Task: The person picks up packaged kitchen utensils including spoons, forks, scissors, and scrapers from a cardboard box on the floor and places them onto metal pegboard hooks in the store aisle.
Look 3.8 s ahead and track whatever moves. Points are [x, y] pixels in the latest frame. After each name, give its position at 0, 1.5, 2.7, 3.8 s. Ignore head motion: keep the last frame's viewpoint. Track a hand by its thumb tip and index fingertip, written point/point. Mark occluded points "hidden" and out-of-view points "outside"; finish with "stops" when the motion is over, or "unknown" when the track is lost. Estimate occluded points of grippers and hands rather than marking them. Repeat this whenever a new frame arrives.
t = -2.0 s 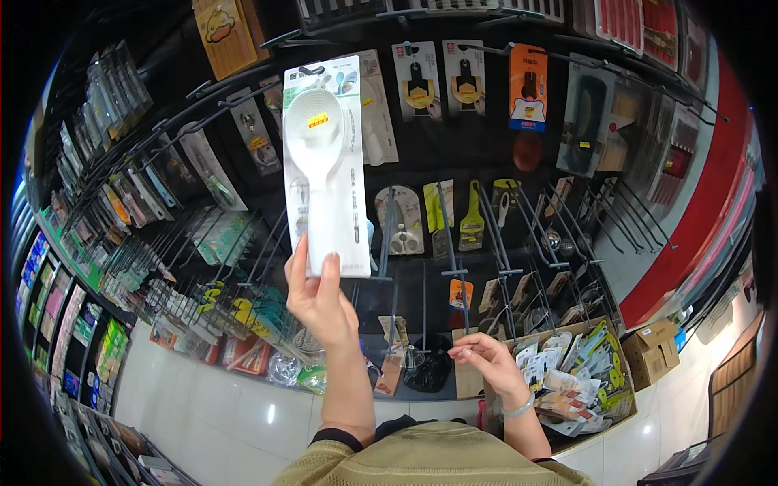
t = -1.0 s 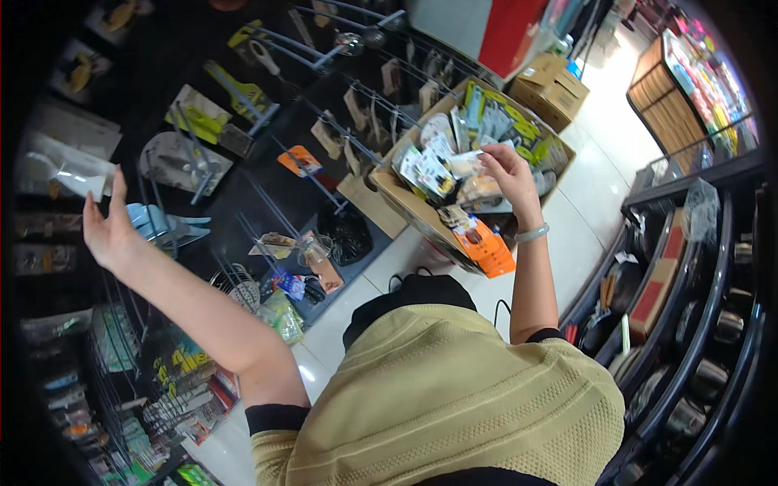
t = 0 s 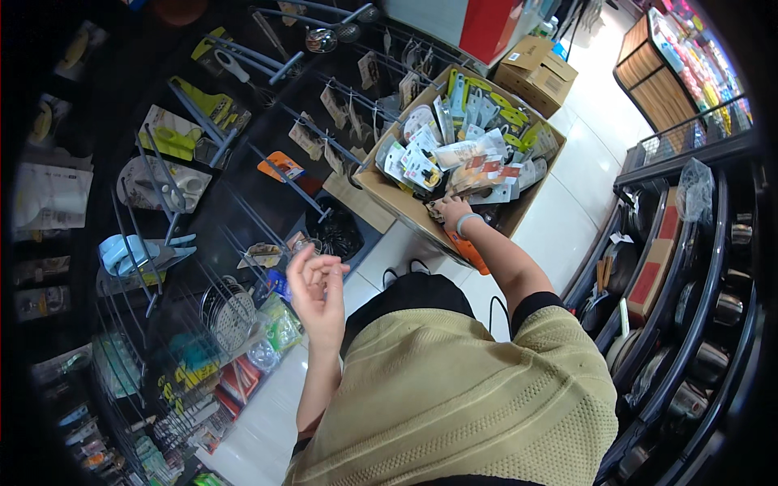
pack of yellow plastic forks: [477, 174] [474, 168] [410, 177] [267, 368]
pack of yellow plastic forks: hidden hidden [375, 164] [311, 303]
left hand: [337, 269]/[313, 246] [364, 275]/[361, 265] [387, 241]/[349, 200] [294, 368]/[290, 356]
right hand: [449, 223]/[437, 208] [492, 167]/[492, 169] [439, 152]/[412, 140] [307, 273]/[290, 270]

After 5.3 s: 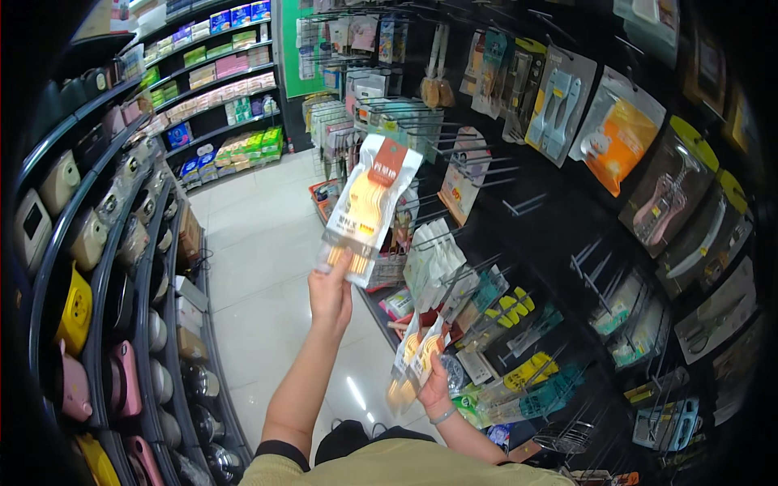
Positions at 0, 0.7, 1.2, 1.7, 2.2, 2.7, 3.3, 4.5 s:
pack of yellow plastic forks: [371, 207] [400, 50] [428, 54] [465, 60] [478, 64] stops
pack of yellow plastic forks: [405, 360] [406, 301] [405, 281] [421, 260] [421, 219] [398, 150] [404, 53] [462, 59]
pack of yellow plastic forks: [424, 358] [416, 303] [416, 282] [435, 272] [431, 233] [415, 188] [419, 223] [445, 221]
left hand: [348, 252]/[345, 240] [392, 72]/[392, 69] [420, 70]/[419, 67] [455, 75]/[457, 76] [393, 182]/[406, 174] [370, 170]/[380, 170] [391, 60]/[399, 63] [431, 84]/[428, 81]
right hand: [435, 352]/[418, 339] [436, 306]/[431, 290] [432, 287]/[425, 274] [431, 280]/[445, 270] [419, 246]/[438, 232] [406, 197]/[432, 179] [411, 236]/[428, 221] [428, 237]/[442, 225]

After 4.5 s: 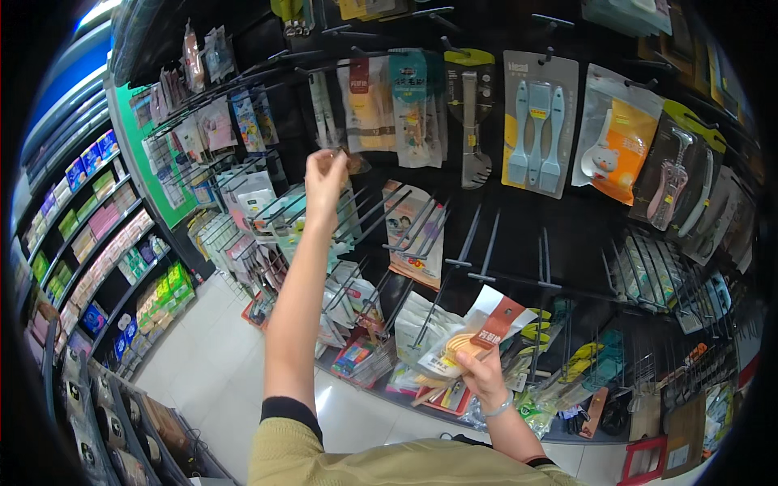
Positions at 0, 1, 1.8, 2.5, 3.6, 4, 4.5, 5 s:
pack of yellow plastic forks: [474, 338] [285, 137] [342, 114] [366, 124] hidden hidden hidden hidden
left hand: [337, 160]/[328, 157] [263, 170]/[267, 162] [325, 139]/[326, 138] [363, 305]/[372, 302] [576, 455]/[572, 453] [535, 460]/[531, 458] [631, 451]/[627, 453] [610, 443]/[605, 444]
right hand: [456, 357]/[459, 333] [399, 345]/[413, 302] [432, 344]/[441, 312] [448, 395]/[438, 393] unknown

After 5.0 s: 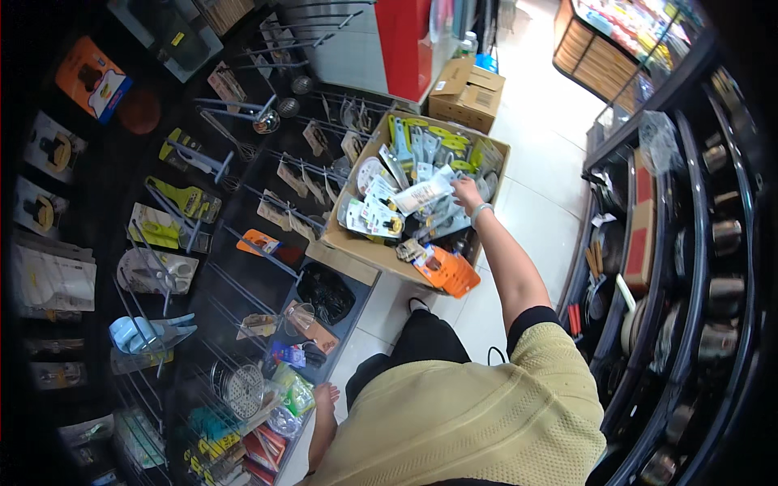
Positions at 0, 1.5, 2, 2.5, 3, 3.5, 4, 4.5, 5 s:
pack of yellow plastic forks: [425, 191] [369, 263] [292, 298] [320, 299] [333, 300] [335, 308] [340, 316] [345, 311] [349, 308]
left hand: [329, 382]/[329, 383] [403, 304]/[337, 263] [325, 331]/[282, 318] [342, 330]/[306, 313] [352, 326]/[319, 308] [355, 330]/[323, 315] [360, 335]/[327, 321] [362, 335]/[330, 322] [367, 333]/[334, 320]
right hand: [449, 182]/[458, 176] [380, 252]/[399, 259] [447, 179]/[446, 176] [467, 185]/[468, 186] [454, 175]/[463, 178] [432, 184]/[455, 179] [426, 177]/[439, 169] [440, 190]/[443, 188] [442, 198]/[445, 190]

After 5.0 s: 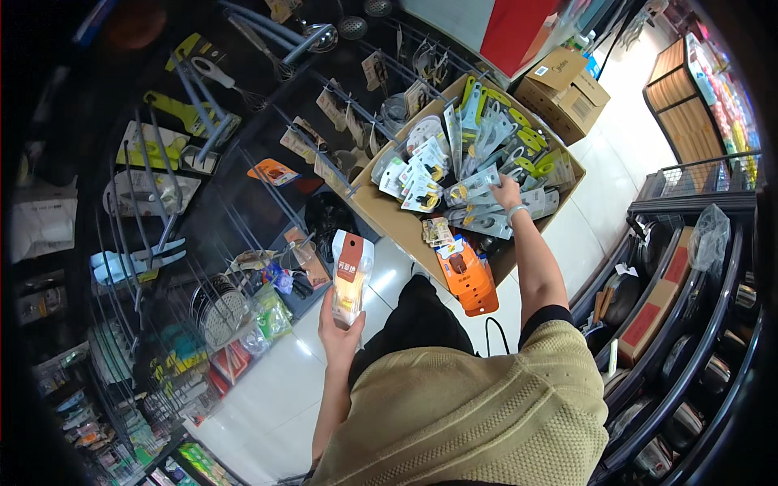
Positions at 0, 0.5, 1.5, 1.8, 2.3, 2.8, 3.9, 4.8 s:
pack of yellow plastic forks: [350, 277] [336, 295] [338, 290] [340, 287] [335, 280] [345, 232] [400, 217] [424, 184]
bunch of carded metal cutlery: [474, 186] [482, 190] [472, 163] [477, 166] [480, 174] [428, 240] [456, 224] [481, 190]
left hand: [361, 315]/[330, 291] [350, 330]/[320, 308] [352, 324]/[324, 303] [352, 322]/[325, 300] [355, 311]/[331, 287] [377, 254]/[353, 217] [419, 245]/[408, 215] [446, 223]/[415, 181]
right hand: [489, 185]/[494, 178] [504, 186]/[510, 180] [485, 152]/[489, 150] [493, 155]/[499, 154] [522, 162]/[520, 160] [501, 228]/[498, 214] [487, 182]/[476, 170] [546, 199]/[523, 168]

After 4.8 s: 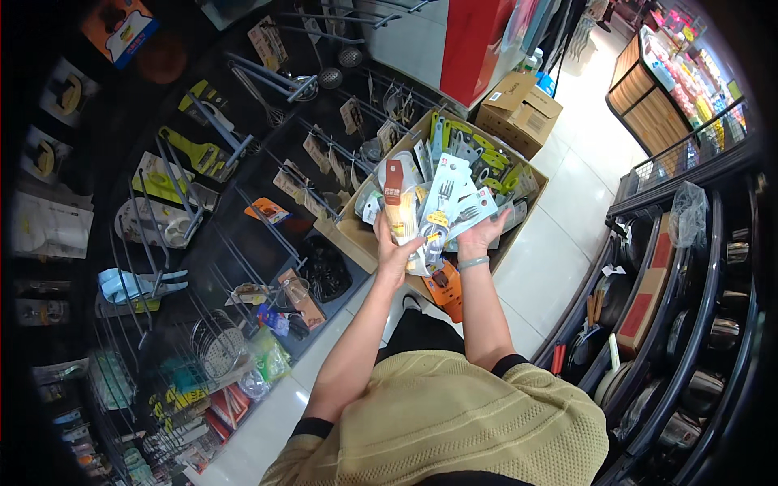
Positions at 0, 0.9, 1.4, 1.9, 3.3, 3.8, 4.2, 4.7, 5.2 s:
pack of yellow plastic forks: [400, 209] [310, 283] [279, 424] [258, 485] hidden hidden hidden hidden hidden
bunch of carded metal cutlery: [450, 207] [420, 235] [294, 369] [255, 442] [193, 459] [185, 460] [179, 463] [182, 462] [177, 475]
left hand: [423, 241]/[393, 208] [344, 307]/[292, 285] [308, 416]/[267, 414] [288, 474]/[266, 484] unknown
right hand: [512, 208]/[488, 186] [431, 243]/[407, 228] [309, 383]/[288, 361] [247, 439]/[250, 443] [191, 457]/[191, 457] [184, 459]/[184, 459] [178, 464]/[178, 462] [183, 462]/[183, 461] [180, 477]/[179, 471]

